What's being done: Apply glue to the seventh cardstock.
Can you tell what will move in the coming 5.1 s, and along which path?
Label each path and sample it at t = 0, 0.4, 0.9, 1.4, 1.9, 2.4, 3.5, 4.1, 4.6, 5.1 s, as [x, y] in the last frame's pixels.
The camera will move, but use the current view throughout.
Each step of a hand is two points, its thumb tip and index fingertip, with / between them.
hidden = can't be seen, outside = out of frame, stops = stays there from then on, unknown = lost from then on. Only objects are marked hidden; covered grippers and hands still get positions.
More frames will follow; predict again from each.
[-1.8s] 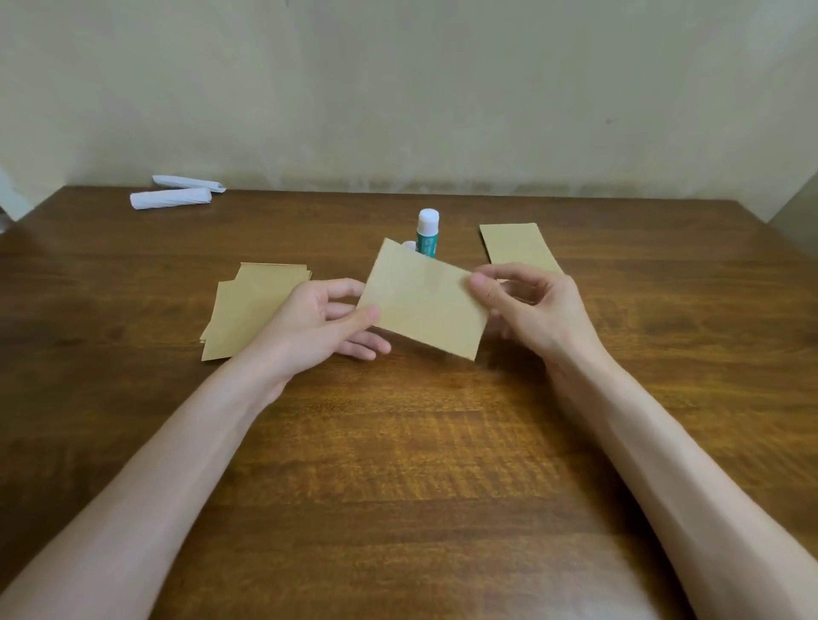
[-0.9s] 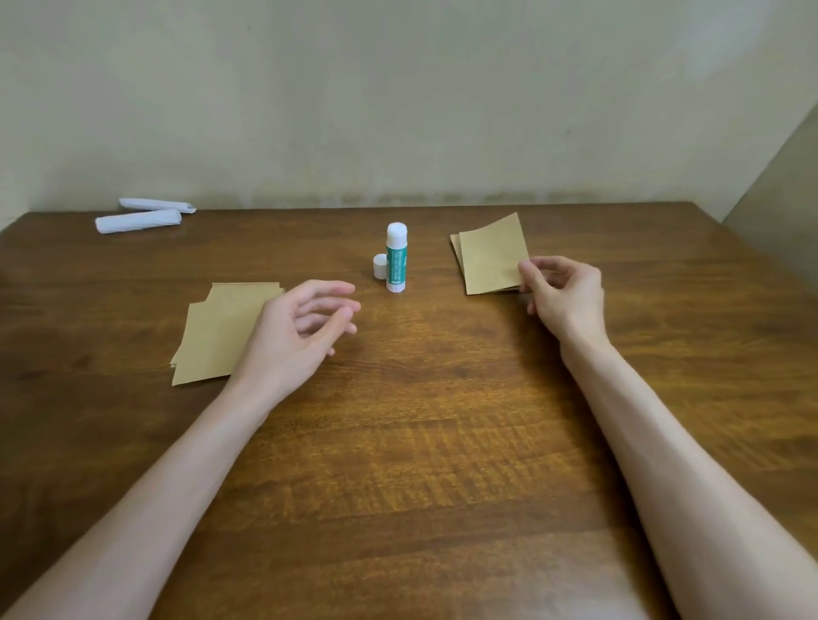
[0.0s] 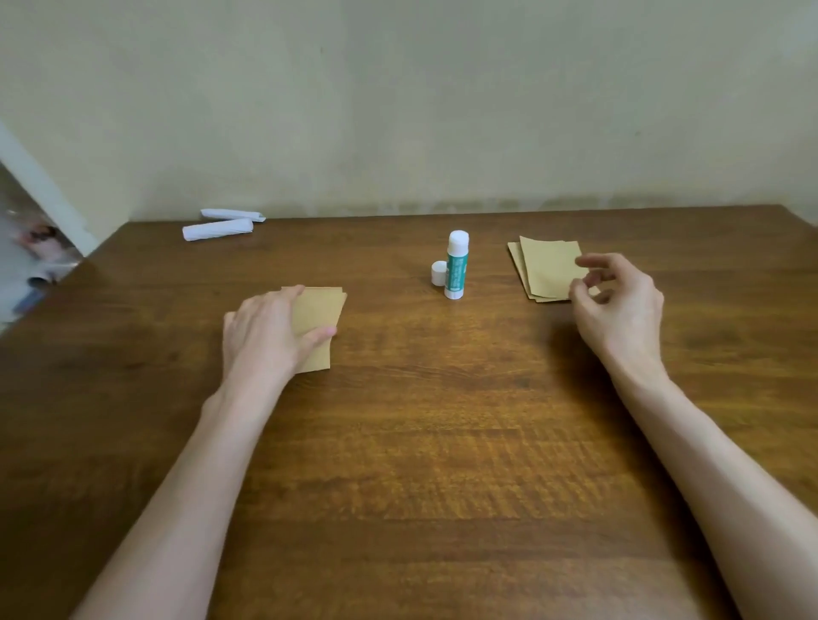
tan cardstock sheet: [294, 336] [288, 337] [390, 342] [430, 352] [451, 367] stops
green and white glue stick: [456, 265] [456, 265] [456, 265] [456, 265] [456, 265] [454, 264] [429, 329] [420, 335] stops
left hand: [335, 324]/[299, 283] [327, 317]/[301, 298] [411, 295]/[394, 286] [411, 303]/[393, 267] [426, 374]/[420, 344] [409, 345]/[410, 318] [435, 381]/[425, 328] [433, 383]/[420, 321] [431, 383]/[417, 320] [430, 384]/[414, 318]
right hand: [580, 278]/[581, 258] [564, 283]/[557, 263] [448, 349]/[444, 332] [470, 331]/[459, 318] [480, 334]/[486, 302] [443, 275]/[464, 254] [432, 341]/[426, 323] [413, 356]/[421, 330] [408, 355]/[415, 330] [411, 347]/[410, 325]

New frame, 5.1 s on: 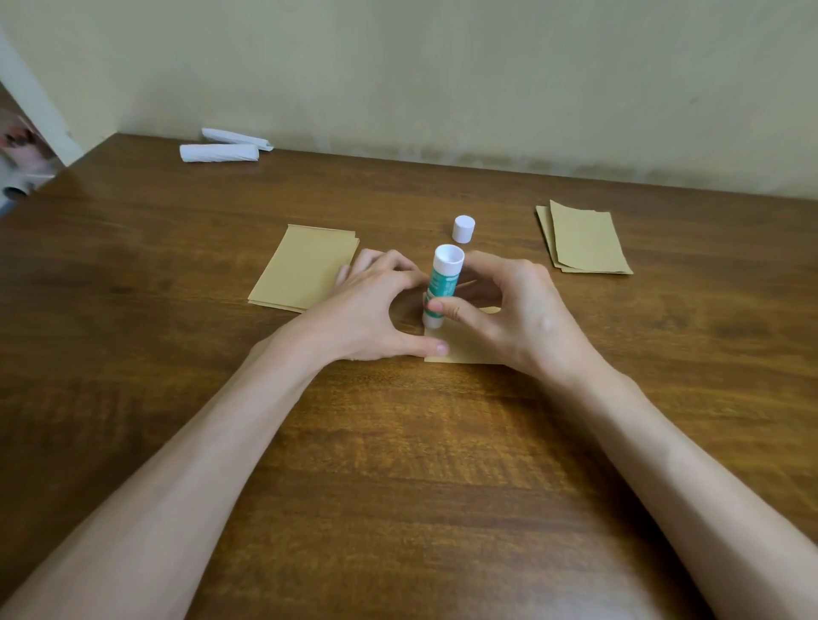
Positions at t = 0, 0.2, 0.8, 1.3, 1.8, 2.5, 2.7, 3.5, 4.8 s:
green and white glue stick: [442, 286] [439, 283] [439, 269] [443, 264] [468, 251] [446, 288] [445, 290] [445, 267] [443, 284]
right hand: [435, 302]/[435, 278] [431, 300]/[436, 274] [432, 284]/[440, 266] [435, 276]/[446, 264] [454, 266]/[462, 238] [437, 308]/[443, 287] [443, 305]/[442, 286] [438, 282]/[455, 265] [434, 303]/[443, 279]

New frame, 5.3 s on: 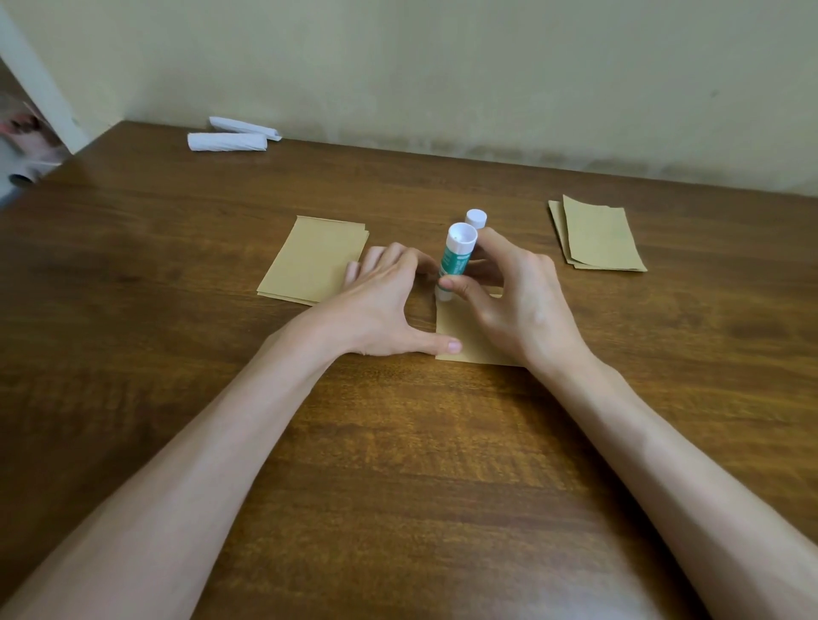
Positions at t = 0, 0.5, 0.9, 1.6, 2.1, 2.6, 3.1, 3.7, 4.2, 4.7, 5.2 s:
green and white glue stick: [454, 262] [469, 269] [456, 290] [459, 263] [505, 229] [471, 287] [469, 281] [471, 263] [475, 260] [492, 252] [474, 261]
left hand: [460, 342]/[436, 265] [461, 342]/[441, 267] [460, 342]/[441, 266] [460, 342]/[438, 269] [461, 343]/[442, 269] [462, 343]/[447, 276] [462, 340]/[447, 278] [461, 343]/[448, 282] [458, 342]/[448, 284] [460, 342]/[455, 293] [472, 337]/[455, 297]
right hand: [447, 278]/[461, 259] [458, 282]/[471, 259] [452, 307]/[453, 287] [448, 279]/[462, 260] [486, 240]/[502, 225] [455, 308]/[470, 287] [452, 302]/[468, 278] [461, 280]/[474, 260] [464, 275]/[475, 254] [476, 266]/[495, 231] [464, 278]/[473, 245]

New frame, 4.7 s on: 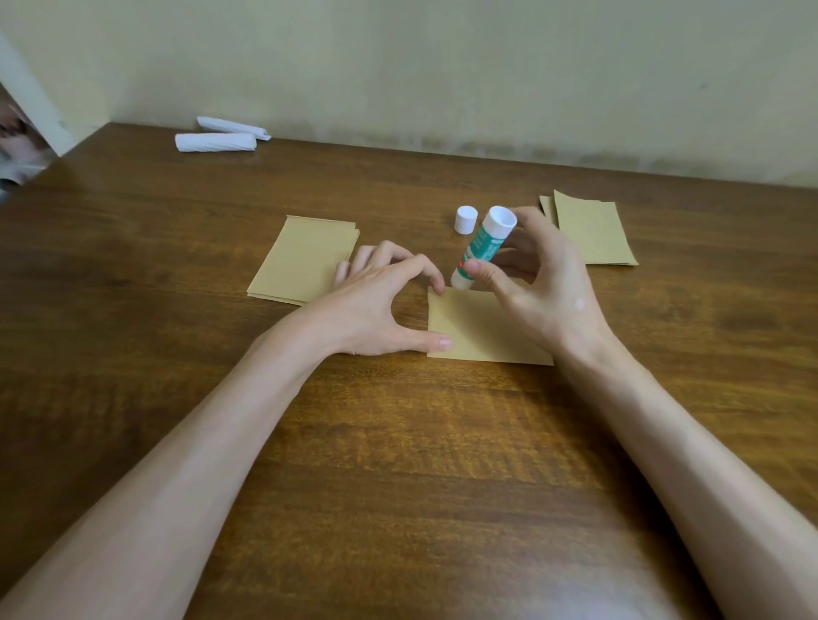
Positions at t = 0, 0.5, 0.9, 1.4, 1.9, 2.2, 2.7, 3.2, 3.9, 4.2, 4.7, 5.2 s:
green and white glue stick: [482, 248] [465, 258] [467, 260] [480, 256] [515, 259] [529, 259] [548, 260] [586, 220] [468, 262] [476, 266] [498, 266] [531, 268]
right hand: [466, 263]/[484, 228] [455, 275]/[463, 241] [461, 276]/[467, 247] [468, 271]/[487, 253] [503, 276]/[518, 256] [516, 277]/[530, 255] [539, 277]/[549, 255] [569, 233]/[578, 211] [445, 274]/[472, 250] [466, 279]/[476, 259] [487, 279]/[502, 261] [520, 281]/[531, 266]

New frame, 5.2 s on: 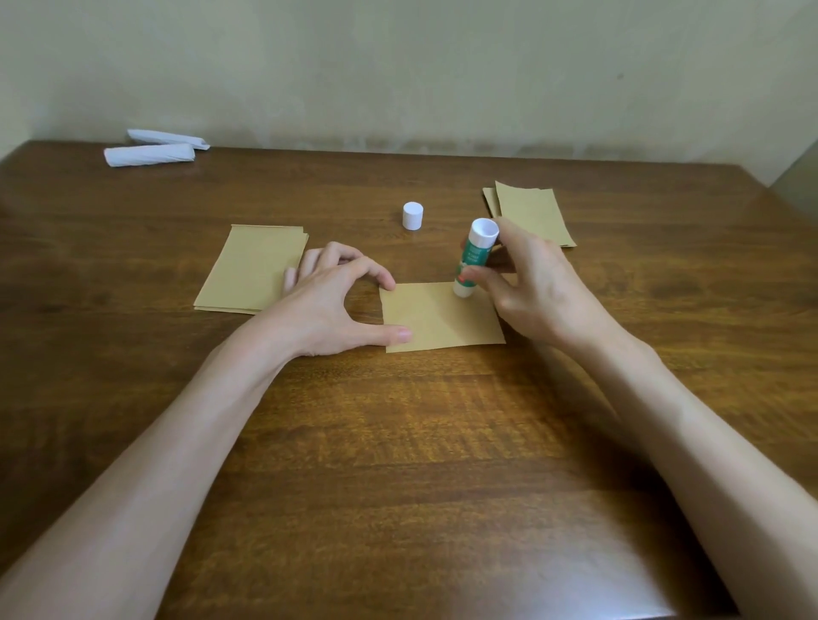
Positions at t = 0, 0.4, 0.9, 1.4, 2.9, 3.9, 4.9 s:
green and white glue stick: [474, 257] [491, 257] [505, 252] [425, 243] [451, 252] [498, 249] [407, 265]
right hand: [466, 270]/[475, 255] [483, 268]/[490, 253] [496, 256]/[502, 239] [418, 259]/[424, 226] [444, 262]/[453, 246] [492, 255]/[498, 237] [401, 276]/[409, 263]

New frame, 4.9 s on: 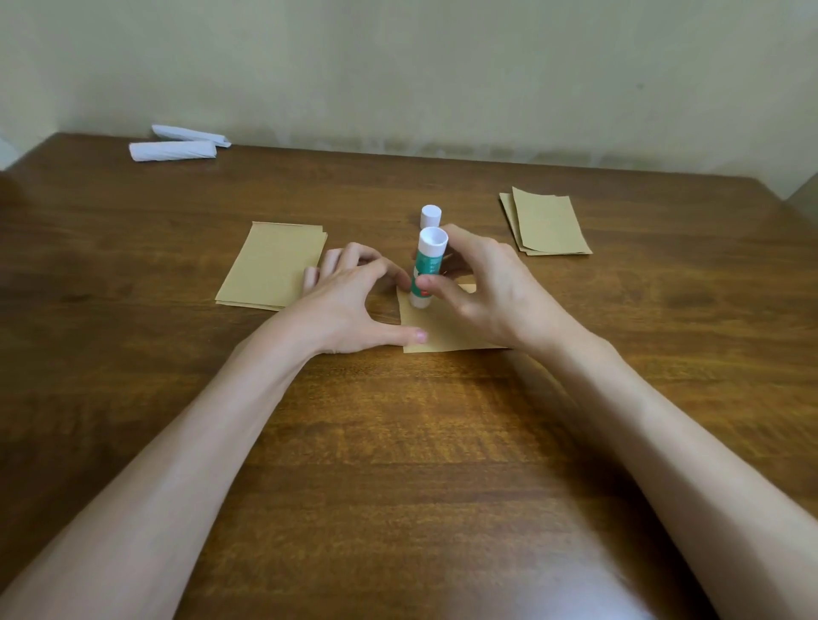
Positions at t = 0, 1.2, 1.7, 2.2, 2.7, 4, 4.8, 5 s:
green and white glue stick: [427, 267] [497, 266] [521, 263] [452, 261] [431, 270] [455, 275] [503, 274] [513, 273]
right hand: [421, 278]/[429, 265] [487, 274]/[495, 263] [508, 269]/[516, 257] [449, 267]/[451, 246] [414, 281]/[428, 259] [448, 287]/[454, 271] [494, 283]/[502, 268] [506, 283]/[511, 267]

